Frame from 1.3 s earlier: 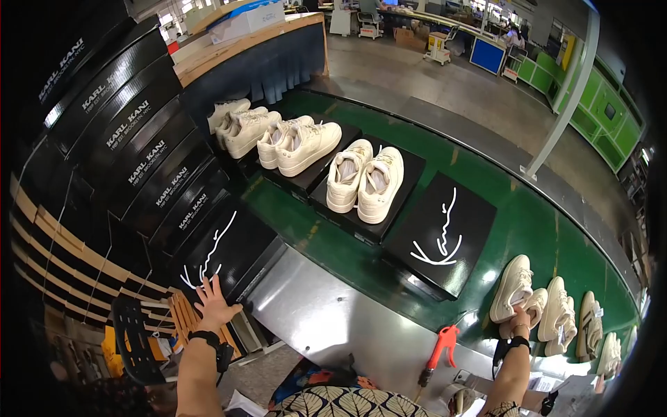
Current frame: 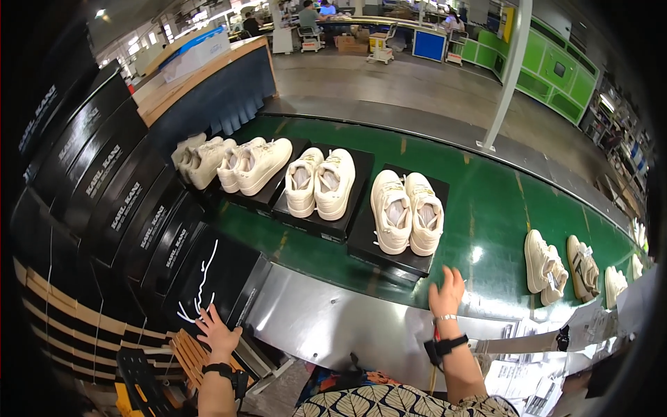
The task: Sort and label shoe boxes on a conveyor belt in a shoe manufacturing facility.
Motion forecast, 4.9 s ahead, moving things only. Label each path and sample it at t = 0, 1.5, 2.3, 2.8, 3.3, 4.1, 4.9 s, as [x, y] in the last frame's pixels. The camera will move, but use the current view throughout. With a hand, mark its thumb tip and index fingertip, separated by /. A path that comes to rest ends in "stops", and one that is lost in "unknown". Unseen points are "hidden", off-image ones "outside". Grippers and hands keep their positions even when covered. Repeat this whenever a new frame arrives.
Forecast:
black Karl Kani shoe box: [212, 284] [187, 299] [253, 271] [266, 274] [265, 256] [284, 266] [385, 324]
red air blow gun: [436, 332] [422, 288] [395, 323] [411, 334] [406, 331] [407, 329] [463, 334]
left hand: [239, 333]/[209, 306] [237, 331]/[214, 304] [266, 349]/[270, 328] [281, 344]/[296, 327] [282, 329]/[295, 322] [282, 331]/[290, 315] [242, 285]/[243, 250]
right hand: [433, 285]/[444, 267] [419, 310]/[428, 286] [391, 340]/[406, 324] [405, 361]/[412, 355] [459, 335]/[480, 332] [400, 355]/[414, 346] [441, 355]/[449, 353]

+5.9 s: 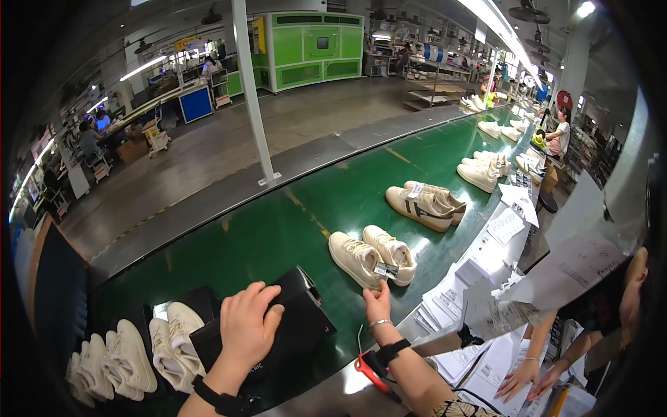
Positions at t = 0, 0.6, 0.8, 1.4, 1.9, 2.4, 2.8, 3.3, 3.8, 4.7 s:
black Karl Kani shoe box: [273, 325] [282, 331] [286, 332] [289, 320] [293, 325] [293, 324] [288, 324] [281, 331] [258, 330] [255, 291]
pair of cream sneakers: [371, 256] [371, 256] [371, 256] [371, 256] [371, 256] [371, 256] [371, 256] [371, 256] [369, 263] [314, 266]
black barcode label: [386, 270] [384, 270] [385, 268] [349, 309] [344, 370] [339, 381] [336, 385] [326, 386] [312, 363] hidden
left hand: [282, 311]/[275, 291] [292, 307]/[285, 291] [297, 309]/[291, 292] [305, 312]/[296, 297] [328, 346]/[316, 346] [328, 349]/[313, 352] [326, 351]/[312, 355] [328, 362]/[301, 322] [266, 332]/[257, 320] outside
right hand: [363, 291]/[378, 283] [376, 276]/[378, 275] [379, 273]/[381, 268] [370, 317]/[380, 272] [361, 332]/[364, 298] [348, 332]/[347, 314] [346, 335]/[344, 316] [327, 338]/[332, 306] [366, 294]/[368, 280] [336, 263]/[325, 252]

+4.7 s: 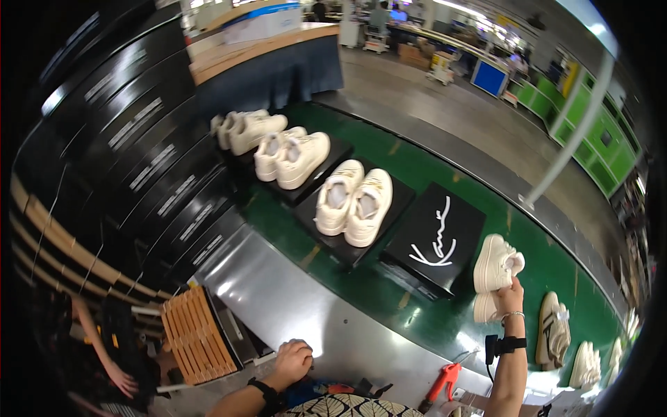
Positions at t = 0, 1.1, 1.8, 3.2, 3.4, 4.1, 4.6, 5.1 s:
pair of cream sneakers: [496, 273] [418, 239] hidden hidden hidden hidden hidden hidden
left hand: [309, 357]/[309, 355] outside outside outside outside outside outside unknown
right hand: [497, 290]/[500, 275] [306, 337]/[300, 332] [175, 407]/[174, 405] [120, 374]/[121, 373] [108, 390]/[108, 388] unknown

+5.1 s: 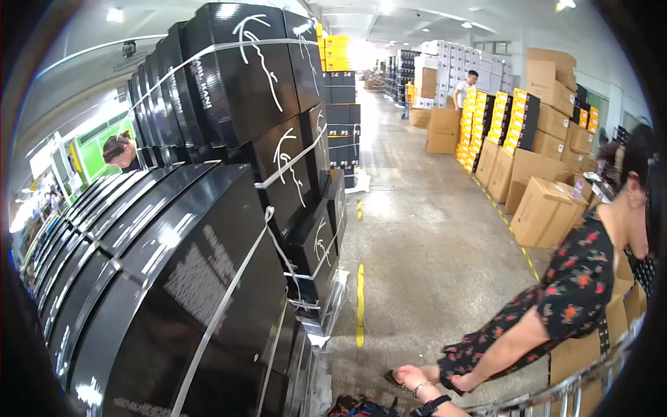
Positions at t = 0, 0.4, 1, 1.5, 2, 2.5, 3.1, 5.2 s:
left hand: [316, 414]/[314, 413] [333, 372]/[331, 371] [348, 288]/[347, 293] [357, 234]/[354, 240] [343, 234]/[343, 238] [340, 207]/[338, 213] [323, 170]/[323, 173] [378, 187]/[380, 190]
right hand: [395, 375]/[392, 374] [413, 345]/[411, 346] [461, 281]/[460, 285] [414, 146]/[413, 146] [401, 86]/[401, 85] [351, 53]/[351, 51] [335, 32]/[334, 29] unknown

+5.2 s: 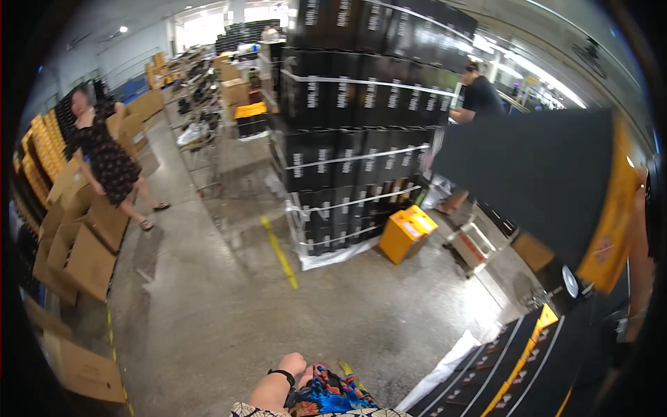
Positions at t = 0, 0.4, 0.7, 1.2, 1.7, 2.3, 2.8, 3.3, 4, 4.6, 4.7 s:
yellow and black Gola shoe box: hidden [312, 307] [254, 252] [231, 192] [244, 174] [241, 136] [261, 120] [279, 108] [333, 85] [357, 90] [361, 91]
left hand: [306, 366]/[302, 368] [255, 378]/[255, 379] [190, 359]/[191, 361] [195, 291]/[196, 294] [174, 222]/[175, 225] [215, 147]/[214, 151] [225, 125]/[225, 127] [247, 112]/[245, 114] [305, 98]/[305, 100] [344, 85]/[345, 87] [345, 83]/[345, 85]

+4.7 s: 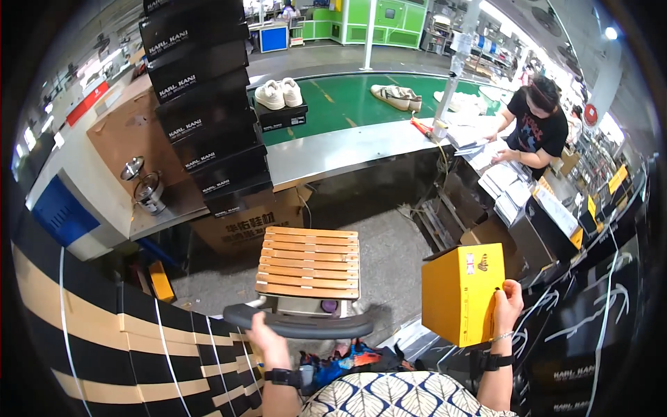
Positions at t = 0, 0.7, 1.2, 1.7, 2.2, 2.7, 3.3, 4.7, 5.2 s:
yellow and black Gola shoe box: [464, 294] [437, 171] [394, 99] [380, 89] [361, 65] [358, 70] [361, 71] stops
chair with wooden slat seat: [307, 275] [288, 276] [311, 250] stops
white barcode label: hidden hidden [384, 86] [384, 86] [384, 86] [377, 100] [368, 65] [371, 76] [369, 77]
left hand: [258, 311]/[252, 305] [215, 311]/[190, 298] [360, 125]/[355, 91] [370, 99]/[380, 84] [359, 80]/[355, 60] [357, 71]/[347, 64] [364, 77]/[355, 66] [363, 77]/[358, 78] [360, 78]/[355, 78]
right hand: [501, 290]/[503, 283] [476, 166]/[477, 160] [401, 93]/[398, 89] [384, 76]/[380, 74] [399, 91]/[397, 91] [386, 95]/[389, 97] [379, 63]/[378, 60] [381, 73]/[381, 71] [379, 74]/[379, 71]

